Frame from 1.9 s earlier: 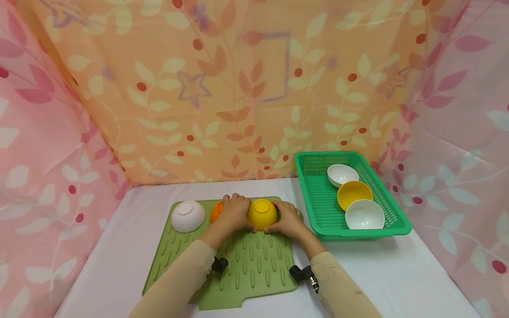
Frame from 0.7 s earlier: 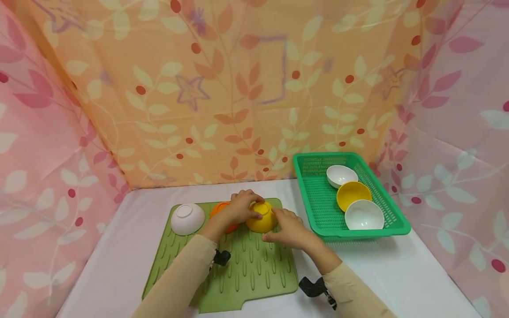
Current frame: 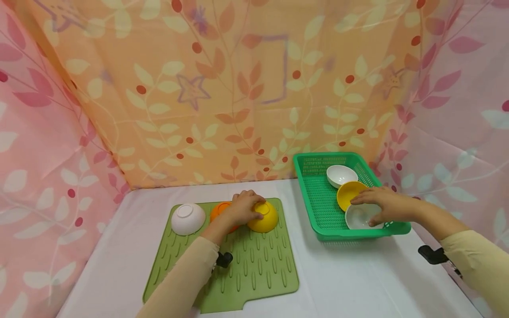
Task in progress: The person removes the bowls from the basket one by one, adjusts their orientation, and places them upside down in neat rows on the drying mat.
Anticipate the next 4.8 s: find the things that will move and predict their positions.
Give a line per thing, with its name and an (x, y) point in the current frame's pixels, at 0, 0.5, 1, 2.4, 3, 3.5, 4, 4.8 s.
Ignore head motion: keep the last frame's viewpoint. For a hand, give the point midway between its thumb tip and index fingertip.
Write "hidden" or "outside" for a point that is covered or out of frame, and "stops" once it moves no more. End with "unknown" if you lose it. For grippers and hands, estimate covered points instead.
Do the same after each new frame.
white bowl: (363, 216) (365, 216) (363, 215) (331, 205) (287, 238) (281, 243) (278, 245) (273, 248)
left hand: (264, 211) (264, 210) (264, 210) (264, 211) (263, 210) (253, 209) (247, 250) (259, 258)
right hand: (359, 215) (367, 215) (366, 219) (332, 206) (288, 239) (281, 246) (278, 248) (273, 251)

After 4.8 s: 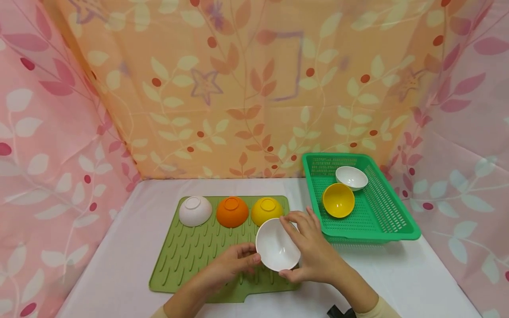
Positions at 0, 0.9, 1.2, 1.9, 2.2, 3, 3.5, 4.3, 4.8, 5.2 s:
white bowl: (278, 245) (264, 234) (270, 241) (269, 237) (263, 239) (206, 240) (185, 243) stops
left hand: (263, 254) (250, 247) (253, 251) (255, 242) (249, 242) (191, 242) (171, 243) (173, 241) (179, 237) (179, 239)
right hand: (278, 247) (282, 234) (277, 239) (278, 238) (271, 239) (210, 242) (189, 244) (187, 249) (187, 249) (192, 241)

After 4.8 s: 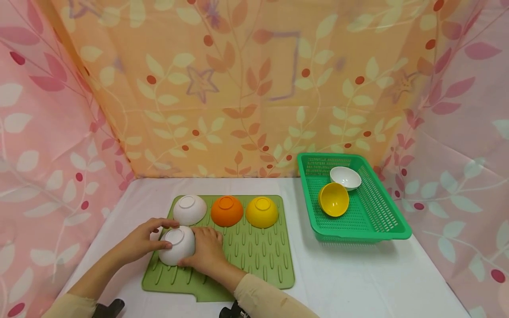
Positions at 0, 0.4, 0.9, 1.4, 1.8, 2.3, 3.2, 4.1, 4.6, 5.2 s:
yellow bowl: (333, 200) (333, 200) (333, 200) (333, 200) (331, 198) (324, 191) (320, 181) (274, 229) (267, 237) (264, 238)
left hand: (173, 236) (173, 238) (175, 240) (174, 240) (173, 240) (173, 240) (173, 240) (175, 240) (222, 233) (247, 238)
right hand: (181, 248) (186, 240) (278, 190) (337, 197) (332, 199) (327, 193) (321, 183) (274, 232) (268, 240) (264, 241)

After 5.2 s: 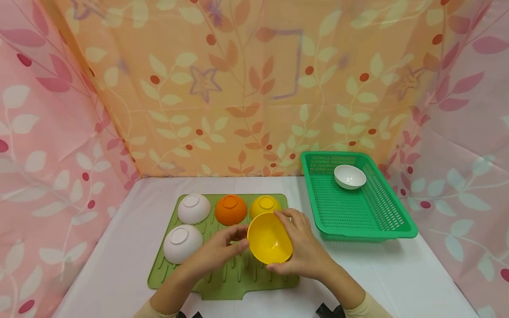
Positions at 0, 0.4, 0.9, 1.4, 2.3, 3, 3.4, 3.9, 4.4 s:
yellow bowl: (270, 238) (268, 239) (259, 230) (263, 235) (248, 242) (224, 243) stops
left hand: (251, 238) (254, 240) (250, 237) (253, 247) (235, 248) (213, 246) (211, 247) (212, 245) (225, 237)
right hand: (269, 241) (267, 242) (271, 231) (270, 235) (255, 243) (230, 244) stops

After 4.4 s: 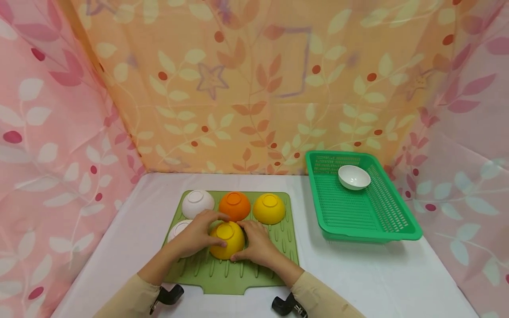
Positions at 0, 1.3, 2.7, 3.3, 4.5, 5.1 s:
white bowl: (354, 178) (354, 178) (347, 178) (344, 180) (333, 162) (299, 199)
right hand: (231, 241) (352, 167) (347, 176) (346, 180) (335, 164) (300, 201)

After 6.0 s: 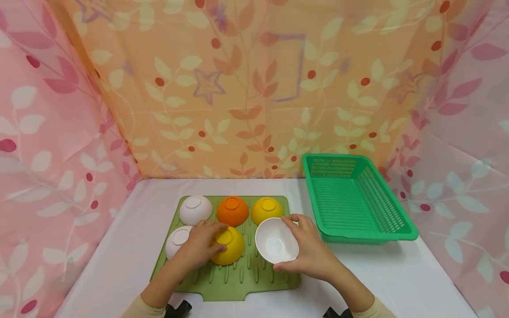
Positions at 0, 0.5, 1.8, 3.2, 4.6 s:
white bowl: (277, 240) (274, 242) (260, 240) (263, 240) (273, 242)
left hand: (226, 239) (234, 239) (248, 246) (249, 242) (263, 244)
right hand: (275, 244) (273, 245) (276, 232) (268, 240) (280, 246)

